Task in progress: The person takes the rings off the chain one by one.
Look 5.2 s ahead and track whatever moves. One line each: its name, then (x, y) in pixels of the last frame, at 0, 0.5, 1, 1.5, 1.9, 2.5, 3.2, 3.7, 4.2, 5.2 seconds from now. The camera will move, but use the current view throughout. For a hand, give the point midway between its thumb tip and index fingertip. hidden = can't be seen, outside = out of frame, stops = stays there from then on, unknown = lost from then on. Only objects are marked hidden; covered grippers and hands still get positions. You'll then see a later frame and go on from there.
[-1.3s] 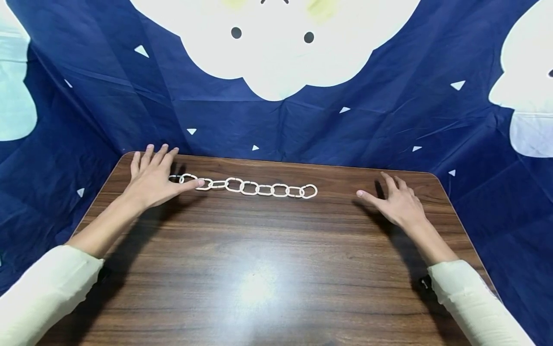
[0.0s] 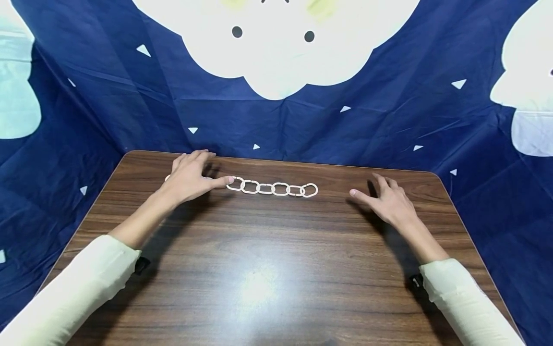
left hand: (214, 166) (228, 166) (239, 170) (244, 173) (250, 177) (261, 176) (273, 179) (279, 181) (283, 186) (287, 187)
right hand: (357, 181) (358, 181) (355, 183) (352, 187) (349, 186) (338, 187) (330, 188) (325, 189) (320, 190) (308, 188)

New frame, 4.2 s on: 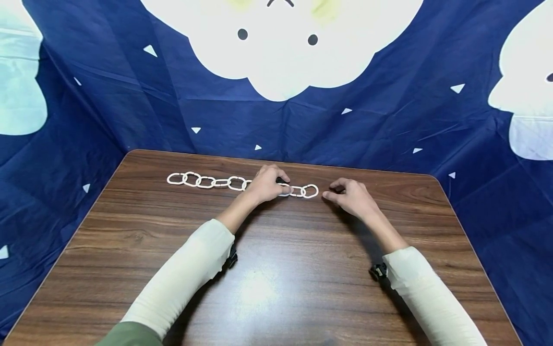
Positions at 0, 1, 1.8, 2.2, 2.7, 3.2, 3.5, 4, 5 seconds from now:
right hand: (321, 190) (309, 189) (306, 190) (308, 187) (309, 186) (304, 184) (298, 185) stops

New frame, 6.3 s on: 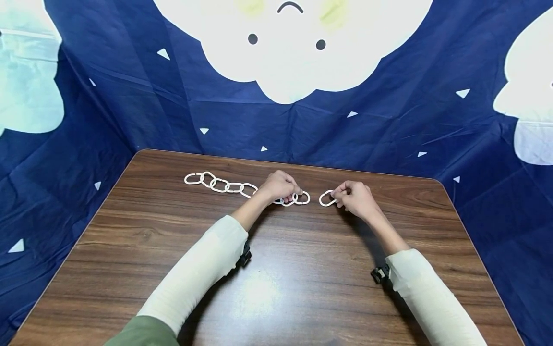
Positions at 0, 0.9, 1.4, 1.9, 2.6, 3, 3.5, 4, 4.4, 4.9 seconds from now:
left hand: (293, 195) (294, 194) (292, 188) (283, 185) (275, 191) (273, 193) (274, 196) stops
right hand: (328, 195) (332, 196) (332, 196) (332, 196) (332, 196) (332, 195) (317, 195) (305, 199) (300, 200) (299, 201)

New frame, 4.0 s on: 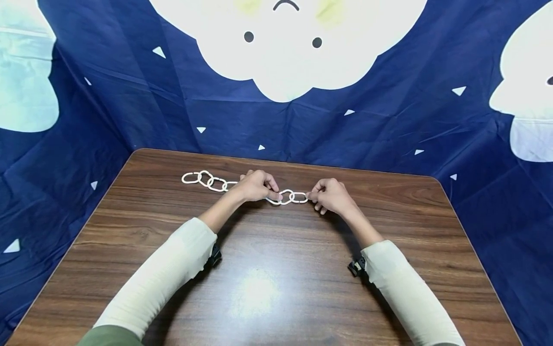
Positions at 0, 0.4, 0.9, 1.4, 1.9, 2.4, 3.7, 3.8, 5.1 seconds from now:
white plastic ring: (299, 197) (298, 197) (298, 200) (298, 199) (298, 199) (299, 194) (294, 183) (294, 183) (302, 180)
left hand: (272, 197) (272, 197) (270, 197) (273, 190) (274, 191) (275, 191) stops
right hand: (302, 197) (298, 198) (297, 199) (296, 199) (297, 198) (297, 196) (290, 184) (290, 184) (299, 183)

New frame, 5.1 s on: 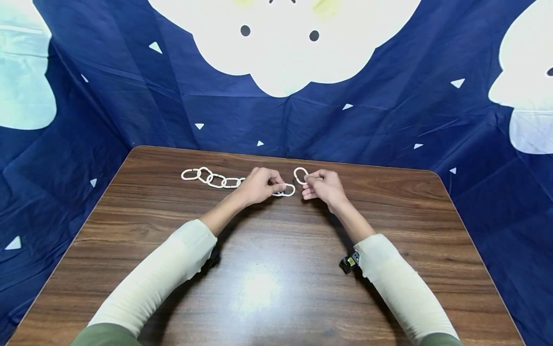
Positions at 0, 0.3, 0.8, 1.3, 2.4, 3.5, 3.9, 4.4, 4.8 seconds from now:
white plastic ring: (301, 176) (303, 182) (308, 188) (313, 187) (321, 185) stops
left hand: (278, 188) (276, 188) (276, 189) (278, 192) (276, 191) (265, 191) (263, 192) stops
right hand: (298, 179) (300, 185) (304, 188) (310, 188) (316, 190) (315, 192) (313, 194) (305, 195) (297, 199)

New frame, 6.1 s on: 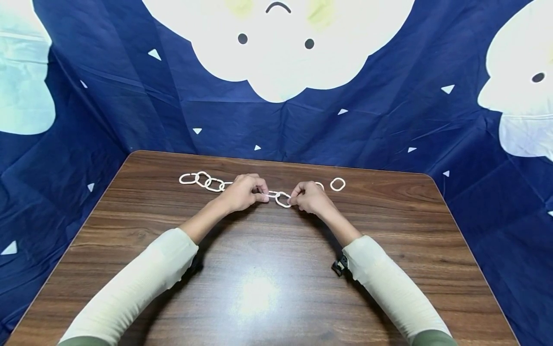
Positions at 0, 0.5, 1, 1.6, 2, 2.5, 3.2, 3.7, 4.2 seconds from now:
white plastic ring: (283, 199) (282, 196) (279, 198) (278, 197) (278, 198) (280, 201) (292, 201) (298, 200) (310, 203)
right hand: (283, 201) (281, 196) (274, 197) (271, 198) (270, 199) (272, 200) (285, 199) (293, 198) (306, 199)

